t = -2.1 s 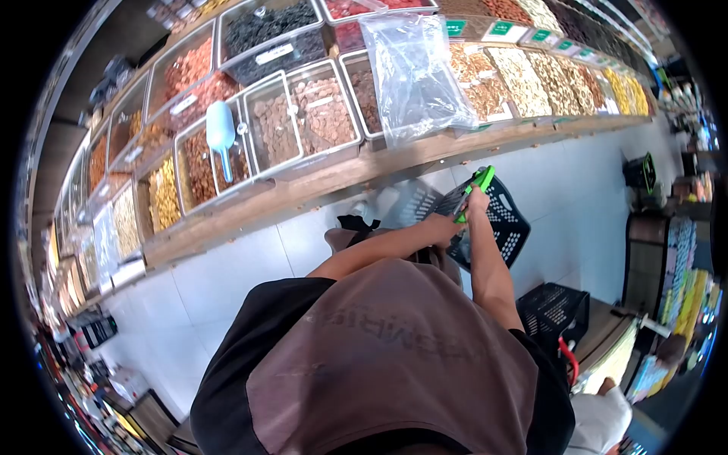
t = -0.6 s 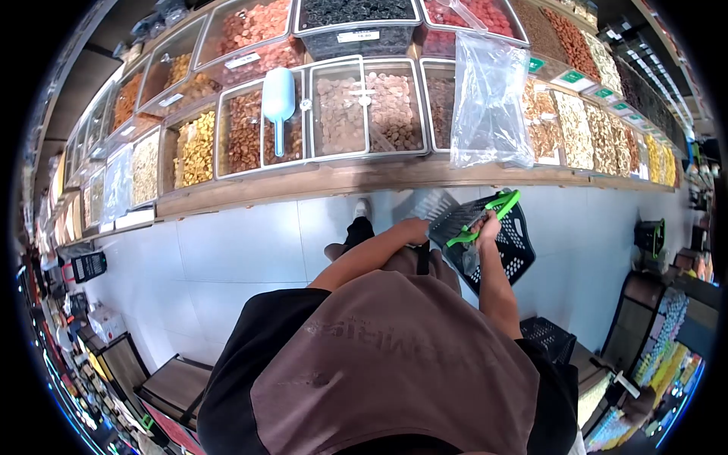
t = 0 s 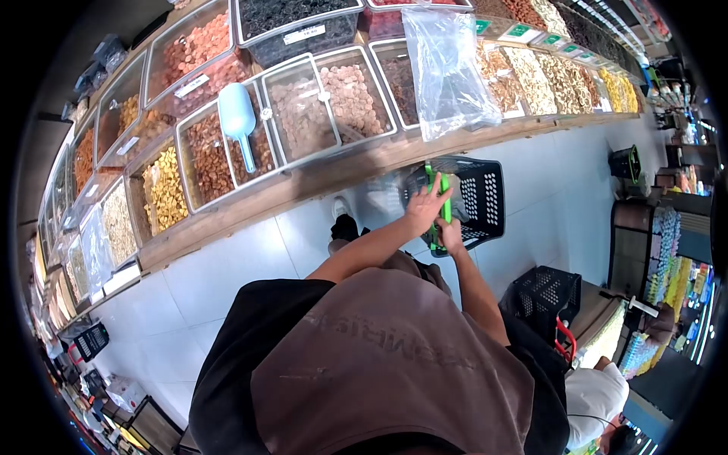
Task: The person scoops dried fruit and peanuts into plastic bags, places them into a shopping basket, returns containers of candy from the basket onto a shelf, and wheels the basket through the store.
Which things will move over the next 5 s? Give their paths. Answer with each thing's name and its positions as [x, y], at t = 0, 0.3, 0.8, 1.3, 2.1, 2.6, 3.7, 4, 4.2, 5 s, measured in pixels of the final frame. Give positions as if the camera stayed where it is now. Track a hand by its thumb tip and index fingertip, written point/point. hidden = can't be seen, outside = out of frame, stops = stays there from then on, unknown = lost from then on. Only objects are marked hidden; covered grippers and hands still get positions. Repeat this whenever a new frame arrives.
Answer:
black shopping basket with green handles: [461, 202] [449, 200] [423, 206] [389, 229] [294, 279] [257, 286] [227, 290] stops
left hand: [432, 214]/[452, 188] [424, 225]/[425, 220] [393, 260]/[394, 251] [338, 305]/[336, 300] [325, 373]/[320, 372] [292, 319]/[290, 321] [243, 211]/[227, 207] [256, 151]/[237, 136] [257, 157]/[248, 141] [229, 172]/[227, 173]
right hand: [438, 218]/[437, 224] [421, 242]/[421, 246] [393, 274]/[396, 277] [340, 315]/[350, 314] [329, 382]/[331, 368] [341, 304]/[338, 287] [351, 206]/[355, 210] [295, 151]/[299, 149] [277, 138]/[281, 118] [362, 79]/[380, 60]

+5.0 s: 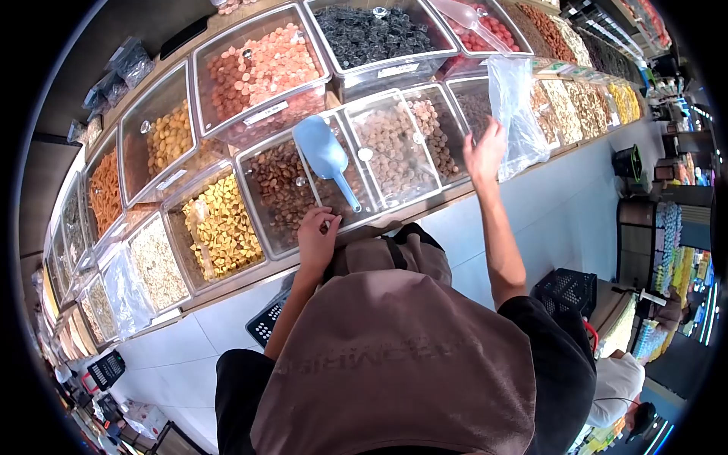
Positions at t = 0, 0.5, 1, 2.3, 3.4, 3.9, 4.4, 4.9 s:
clear plastic bag: [518, 114] [509, 115] [467, 150] [309, 229] [259, 261] [246, 264] [245, 264] [240, 218]
light blue plastic scoop: [323, 152] [323, 152] [323, 152] [323, 152] [278, 180] stops
clear bin lid with knob: [375, 156] [375, 156] [375, 156] [372, 156] [372, 154] [323, 63] [321, 40] [332, 50]
left hand: [337, 219]/[334, 219] [403, 183]/[403, 183] [409, 128]/[414, 144] [322, 190]/[322, 196] [302, 207]/[297, 215] [289, 214]/[284, 221] [283, 221]/[281, 222] [246, 222]/[243, 218]
right hand: [472, 133]/[491, 118] [499, 151]/[501, 148] [486, 212]/[483, 210] [432, 159]/[427, 158] [425, 155]/[411, 154] [391, 53]/[378, 52] [376, 23]/[364, 27] [412, 24]/[409, 24]

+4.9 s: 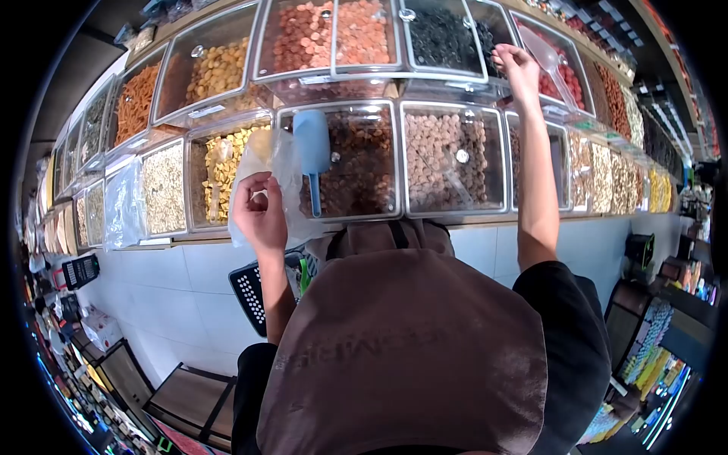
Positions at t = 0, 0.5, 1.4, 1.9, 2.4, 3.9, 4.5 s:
clear plastic bag: [268, 176] [398, 205] [408, 227] [363, 200] [358, 199] [389, 193] [423, 191]
clear bin lid with knob: [454, 158] [454, 158] [453, 158] [468, 155] [550, 176] [547, 166] [547, 166]
translucent white plastic scoop: [456, 185] [456, 185] [456, 185] [456, 185] [456, 185] [450, 173] [492, 168]
left hand: [272, 181]/[270, 177] [463, 225]/[468, 210] [416, 256]/[415, 249] [354, 221]/[358, 205] [387, 192]/[380, 191] [415, 179]/[409, 178] [429, 175]/[427, 179]
right hand: [499, 48]/[496, 46] [453, 211]/[444, 217] [462, 150]/[455, 153] [471, 156]/[467, 157] [560, 179]/[556, 181] [450, 183]/[455, 179] [500, 190]/[500, 185]

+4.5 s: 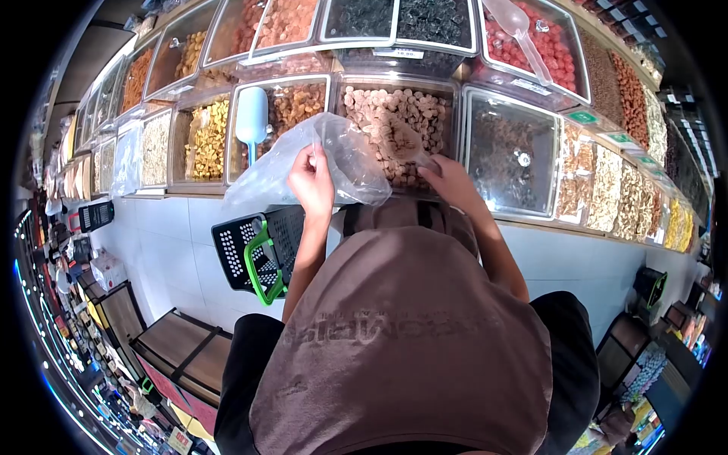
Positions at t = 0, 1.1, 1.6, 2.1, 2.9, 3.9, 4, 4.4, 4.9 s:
clear plastic bag: [313, 163] [330, 154] [331, 150] [334, 147] [282, 155] [298, 160] [309, 157] [346, 155] [321, 170]
translucent white plastic scoop: [405, 143] [423, 141] [416, 167] [412, 166] [401, 153] [394, 138] [400, 139] [445, 131] [336, 137]
left hand: [319, 147]/[322, 151] [286, 155]/[295, 147] [344, 155]/[343, 147] [335, 151]/[335, 145] [204, 164]/[216, 161] [222, 155]/[233, 155] [230, 149]/[242, 151] [277, 130]/[284, 135] [260, 146]/[268, 146]
right hand: [422, 171]/[431, 166] [466, 174]/[473, 163] [429, 183]/[431, 185] [412, 177]/[421, 181] [410, 170]/[420, 174] [402, 151]/[414, 169] [412, 155]/[422, 175] [482, 156]/[493, 182] [366, 165]/[381, 155]

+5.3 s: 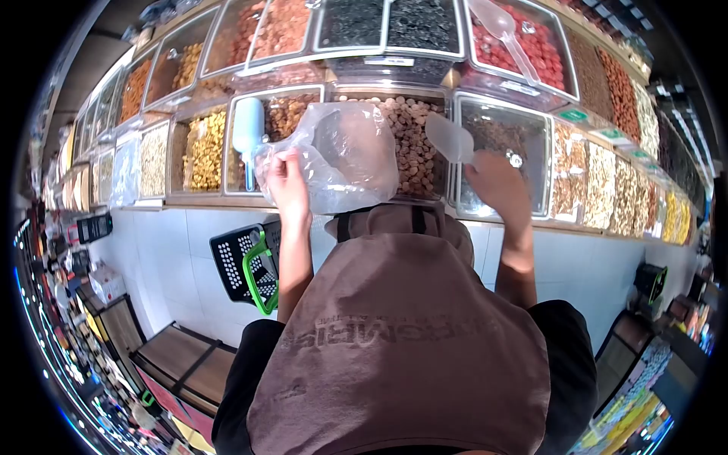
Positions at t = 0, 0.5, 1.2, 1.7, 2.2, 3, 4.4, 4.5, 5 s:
clear plastic bag: [332, 157] [323, 162] [316, 157] [318, 162] [342, 159] [322, 168] [313, 173] [306, 175] [299, 182]
translucent white plastic scoop: [449, 139] [419, 124] [369, 131] [367, 120] [420, 141] [375, 149] [388, 161] stops
left hand: [292, 152]/[300, 158] [343, 161]/[336, 159] [341, 155]/[336, 155] [342, 161]/[337, 160] [335, 145]/[333, 151] [322, 169]/[320, 171] [259, 181]/[261, 182] [249, 187]/[255, 186] [247, 197]/[250, 194]
right hand: [469, 165]/[478, 165] [421, 150]/[433, 151] [378, 142]/[386, 149] [382, 140]/[383, 155] [446, 164]/[443, 178] [416, 171]/[430, 170] [401, 175]/[408, 185] [402, 172]/[404, 181] [400, 175]/[404, 176]

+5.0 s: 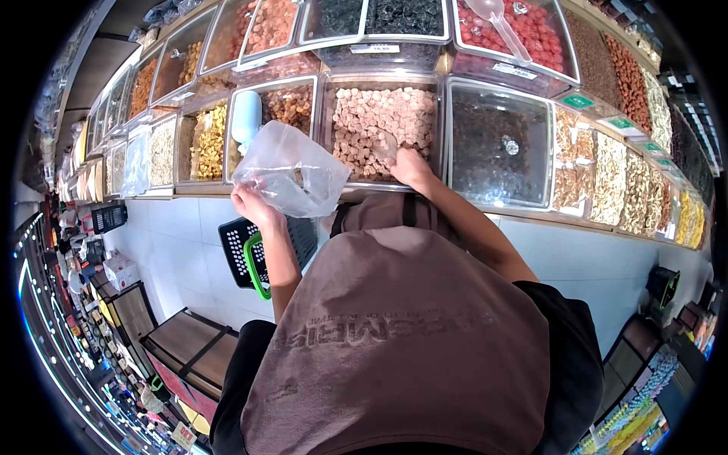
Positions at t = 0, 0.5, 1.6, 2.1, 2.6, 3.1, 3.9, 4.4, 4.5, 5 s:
clear plastic bag: [290, 169] [290, 174] [298, 150] [304, 146] [283, 158] [274, 155] [321, 137] [320, 139] [318, 139] [309, 144]
translucent white plastic scoop: [384, 148] [365, 151] [378, 127] [400, 131] [319, 148] [290, 136] [396, 125] stops
left hand: [239, 184]/[244, 182] [235, 187]/[241, 185] [233, 133]/[241, 135] [262, 116]/[267, 121] [261, 124]/[267, 129] [242, 144]/[246, 150] [326, 151]/[323, 145] [329, 148]/[324, 143] [328, 148]/[324, 145] [301, 142]/[298, 143]
right hand: [391, 163]/[397, 163] [381, 148]/[384, 162] [389, 144]/[400, 160] [412, 153]/[420, 181] [352, 178]/[371, 187] [317, 163]/[336, 161] [393, 142]/[407, 157] [399, 130]/[400, 152] [397, 133]/[401, 154] [401, 146]/[403, 159]

